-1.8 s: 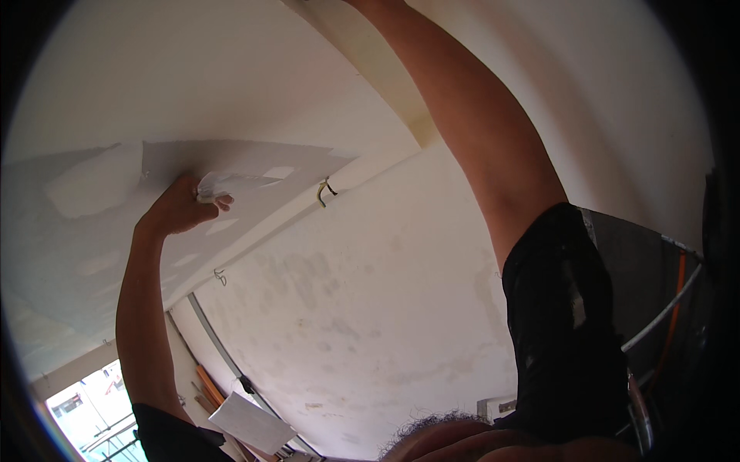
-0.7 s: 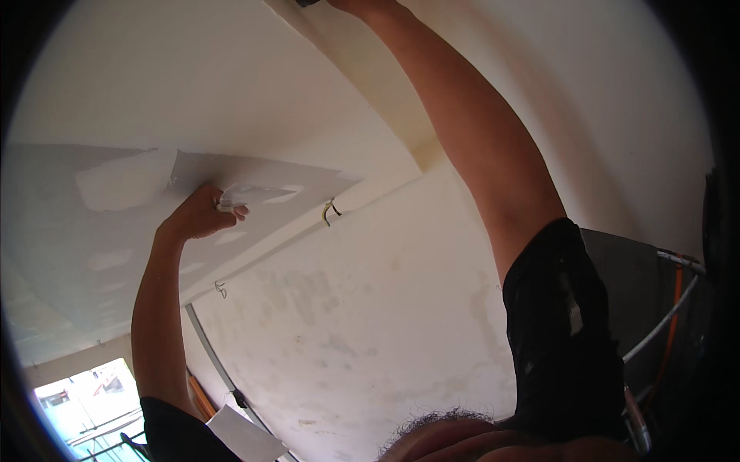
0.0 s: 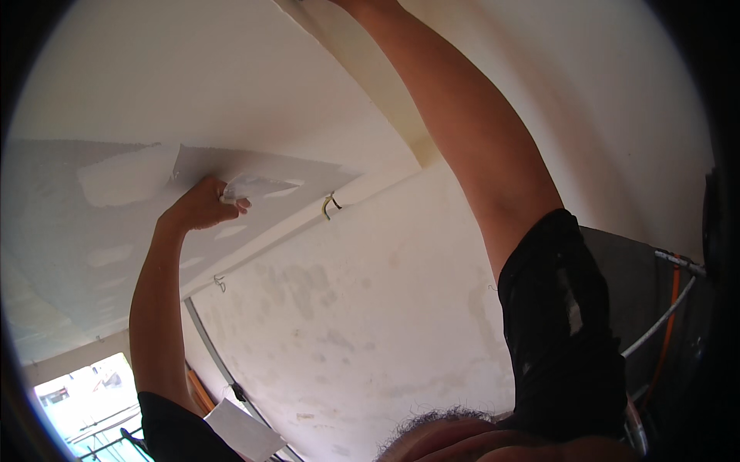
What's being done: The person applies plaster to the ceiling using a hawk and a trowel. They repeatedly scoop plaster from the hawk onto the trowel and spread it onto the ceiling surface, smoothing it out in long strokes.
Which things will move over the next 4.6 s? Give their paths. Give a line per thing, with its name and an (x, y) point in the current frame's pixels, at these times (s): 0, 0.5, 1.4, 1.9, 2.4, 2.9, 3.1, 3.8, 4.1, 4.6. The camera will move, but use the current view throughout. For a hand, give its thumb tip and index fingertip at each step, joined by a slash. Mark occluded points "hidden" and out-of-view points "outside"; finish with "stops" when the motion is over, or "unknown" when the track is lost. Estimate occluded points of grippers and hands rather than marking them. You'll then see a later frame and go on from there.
right hand: outside outside outside outside (338, 2)/outside outside outside outside outside outside

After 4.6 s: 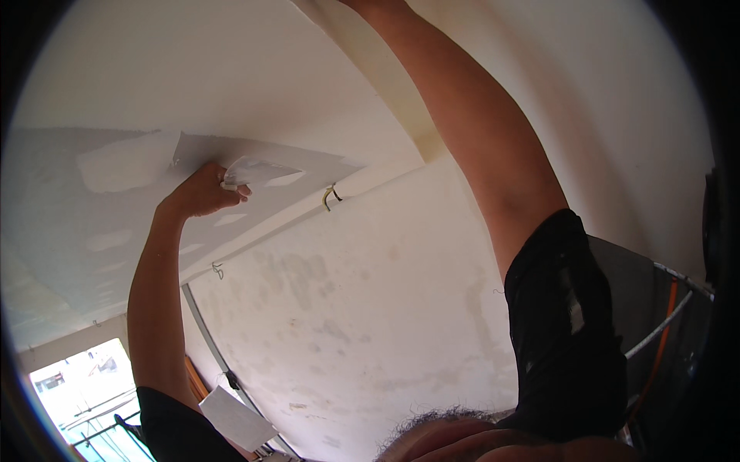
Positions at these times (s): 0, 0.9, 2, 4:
metal putty knife: (250, 171) (250, 172) (265, 161) (370, 381)
left hand: (239, 200)/(241, 193) (238, 200)/(242, 192) (242, 195)/(243, 191) (345, 397)/(344, 395)
right hand: outside outside outside (400, 370)/(414, 364)

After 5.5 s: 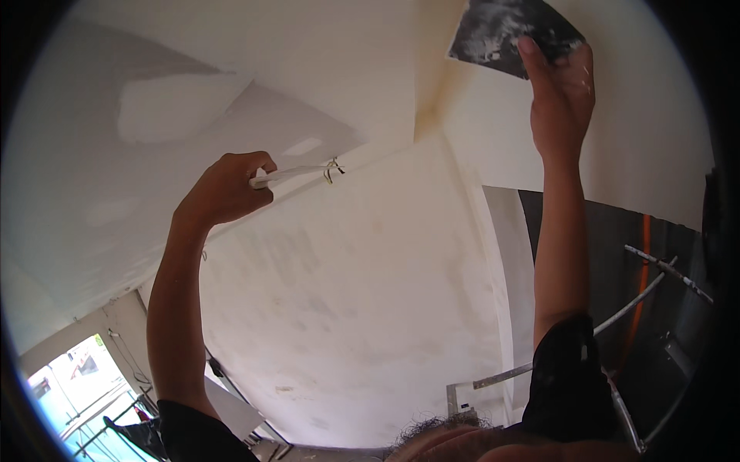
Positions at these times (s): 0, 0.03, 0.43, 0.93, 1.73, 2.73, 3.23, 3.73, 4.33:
metal putty knife: (287, 174) (278, 168) (255, 132) (223, 157) (203, 182) (196, 189) (204, 200) (212, 204) (203, 211)
black rectangular plaster scraper: (509, 35) (508, 19) outside outside outside outside outside outside outside
left hand: (254, 195)/(259, 179) (248, 189)/(253, 172) (225, 161)/(231, 142) (192, 190)/(194, 172) (177, 212)/(179, 189) (169, 220)/(170, 199) (178, 227)/(177, 209) (187, 232)/(185, 213) (179, 238)/(180, 220)
right hand: (523, 40)/(536, 23) (526, 27)/(539, 12) outside outside outside outside outside outside outside

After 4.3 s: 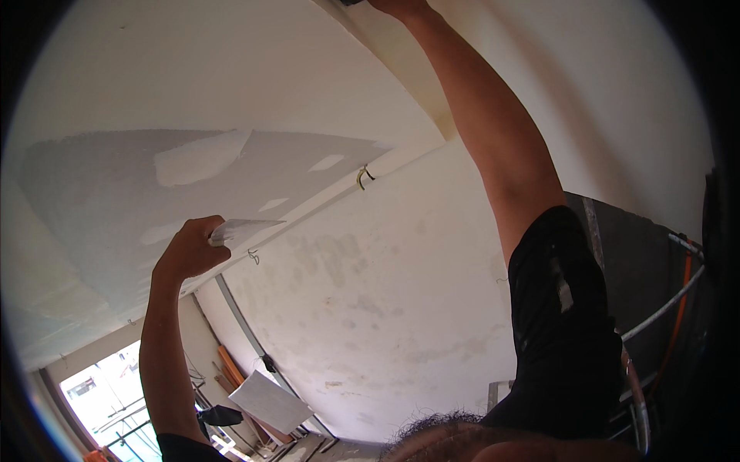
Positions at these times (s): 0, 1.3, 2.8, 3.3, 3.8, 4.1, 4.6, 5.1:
metal putty knife: (238, 230) (236, 236) (251, 239) (244, 245) (250, 242) (246, 244) (246, 246) (363, 287)
black rectangular plaster scraper: (351, 2) hidden hidden hidden hidden hidden hidden (479, 231)
left hand: (219, 253)/(220, 238) (217, 260)/(215, 245) (236, 261)/(233, 247) (229, 266)/(228, 253) (234, 262)/(232, 250) (231, 264)/(229, 252) (231, 267)/(229, 255) (345, 301)/(339, 293)
right hand: outside outside (370, 0)/outside outside outside outside outside (487, 221)/(485, 206)

